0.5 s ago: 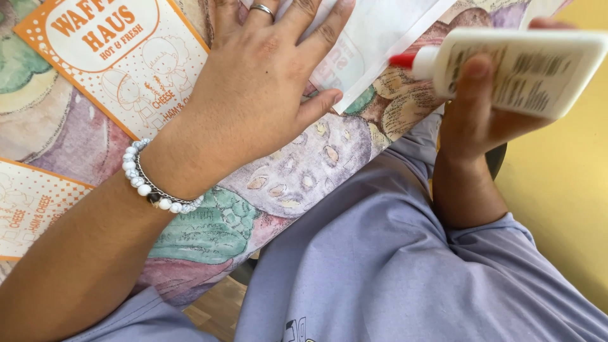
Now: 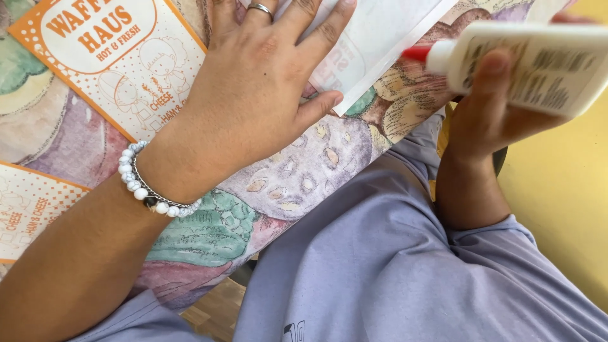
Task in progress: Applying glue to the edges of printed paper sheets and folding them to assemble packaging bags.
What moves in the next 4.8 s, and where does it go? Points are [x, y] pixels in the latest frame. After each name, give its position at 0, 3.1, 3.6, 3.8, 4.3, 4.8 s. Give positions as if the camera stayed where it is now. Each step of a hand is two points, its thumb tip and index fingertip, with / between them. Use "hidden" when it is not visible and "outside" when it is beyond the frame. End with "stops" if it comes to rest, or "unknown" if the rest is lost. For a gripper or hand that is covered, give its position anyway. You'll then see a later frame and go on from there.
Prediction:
orange and white Waffle Haus paper bag: [369, 33] [343, 30] [346, 27] [347, 27] [384, 73] [412, 56]
left hand: [340, 98]/[351, 1] [302, 39]/outside [304, 39]/outside [302, 34]/outside [305, 7]/outside [341, 98]/[351, 68]

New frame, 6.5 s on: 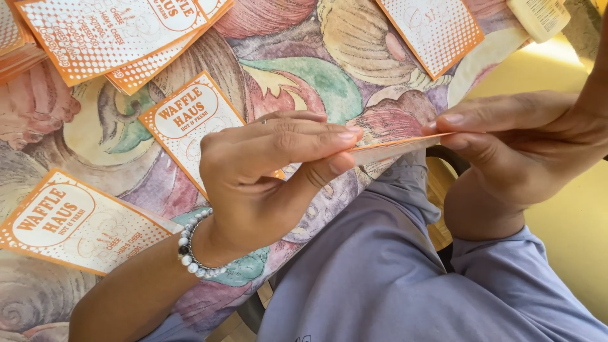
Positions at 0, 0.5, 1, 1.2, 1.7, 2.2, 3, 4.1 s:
orange and white Waffle Haus paper bag: [399, 147] [378, 142] [389, 155] [403, 148] [376, 120] [379, 123] [387, 127] [359, 119]
left hand: [348, 152]/[346, 141] [330, 126]/[324, 118] [338, 149]/[334, 145] [319, 160]/[320, 149] [326, 119]/[321, 120] [313, 108]/[306, 102] [310, 109]/[303, 105] [347, 180]/[340, 120]
right hand: [454, 133]/[607, 24] [440, 104]/outside [453, 100]/[591, 3] [467, 85]/[547, 25] [435, 143]/[470, 1] [444, 96]/[538, 19] [470, 84]/[558, 10] [354, 107]/[352, 75]

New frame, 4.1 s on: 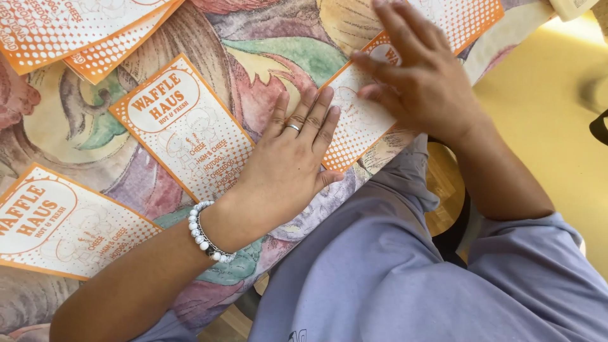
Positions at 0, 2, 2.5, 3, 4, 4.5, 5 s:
orange and white Waffle Haus paper bag: [361, 106] outside stops
orange and white Waffle Haus paper bag: [190, 136] [190, 136] [190, 136] [214, 137] [321, 66] stops
orange and white Waffle Haus paper bag: [68, 228] outside [37, 263] [66, 260] [210, 110] [146, 114] [168, 122]
right hand: [356, 94]/[354, 56] [25, 326]/outside [101, 208]/outside [214, 111]/[201, 63] [313, 218]/[297, 64] [273, 134]/[297, 149] [266, 192]/[247, 136]

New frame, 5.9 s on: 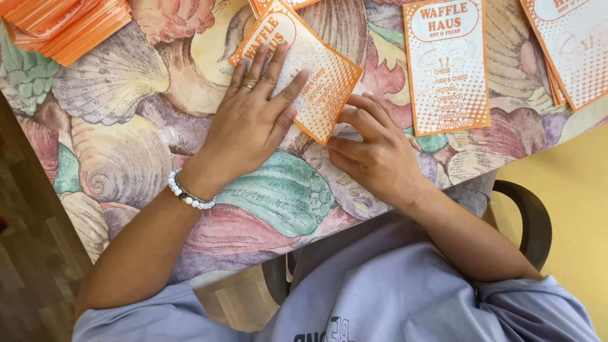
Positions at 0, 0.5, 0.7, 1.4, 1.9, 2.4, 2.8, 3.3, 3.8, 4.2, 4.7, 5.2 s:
white glue bottle with red nozzle: outside outside outside outside outside outside outside [561, 149] [492, 164] [508, 160] [526, 151] [543, 142]
orange and white Waffle Haus paper bag: [447, 65] [447, 65] [449, 65] [510, 54] [455, 86] [465, 88] [463, 71] [460, 71] [453, 82] stops
orange and white Waffle Haus paper bag: [300, 73] [307, 78] [313, 75] stops
left hand: [298, 110]/[309, 70] [294, 119]/[310, 77] [309, 127]/[333, 89] [415, 129]/[444, 84] [395, 137]/[421, 114] [405, 142]/[431, 108] [409, 134]/[429, 96] [411, 154]/[443, 119] [414, 160]/[442, 114] stops
right hand: [323, 144]/[328, 143] [364, 151]/[373, 138] [460, 119]/[500, 101] [469, 142]/[471, 146] [480, 142]/[486, 106] outside outside [493, 162]/[520, 149] [441, 178]/[509, 161] [462, 155]/[495, 144] [492, 143]/[530, 146] [511, 135]/[584, 132]

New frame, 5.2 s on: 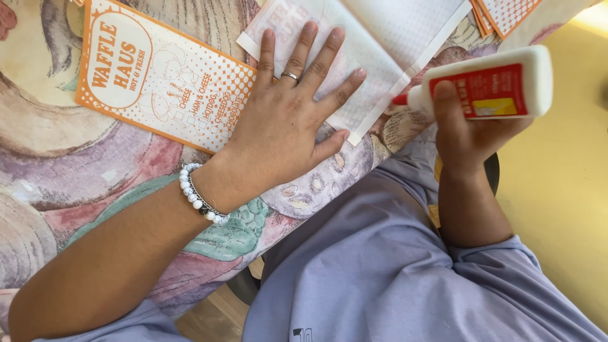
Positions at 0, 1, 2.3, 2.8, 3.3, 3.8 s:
white glue bottle with red nozzle: [480, 87] [469, 110] [498, 82] [489, 89] [509, 80] [562, 69]
left hand: [350, 135]/[366, 72] [350, 137]/[366, 72] [351, 136]/[364, 71] [351, 136]/[366, 73] [350, 135]/[359, 63] [297, 83]/[329, 38]
right hand: [447, 78]/[519, 60] [437, 105]/[491, 99] [468, 69]/[490, 64] [455, 79]/[482, 81] [477, 75]/[518, 78] [546, 66]/[555, 71]

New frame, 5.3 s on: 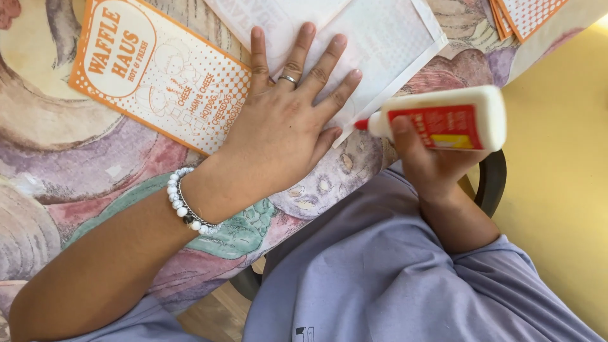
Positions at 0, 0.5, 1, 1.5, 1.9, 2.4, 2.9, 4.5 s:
white glue bottle with red nozzle: [439, 121] [452, 116] [443, 121] [413, 144] [486, 92] [490, 85] [517, 63] hidden
left hand: [343, 133]/[359, 75] [341, 132]/[360, 74] [341, 130]/[360, 74] [340, 133]/[359, 73] [340, 132]/[362, 73] [339, 134]/[362, 73] [341, 133]/[363, 72] [290, 49]/outside
right hand: [403, 114]/[459, 105] [420, 106]/[466, 96] [410, 110]/[445, 100] [373, 144]/[415, 117] [451, 77]/[481, 65] [456, 71]/[485, 62] [480, 53]/[525, 50] outside

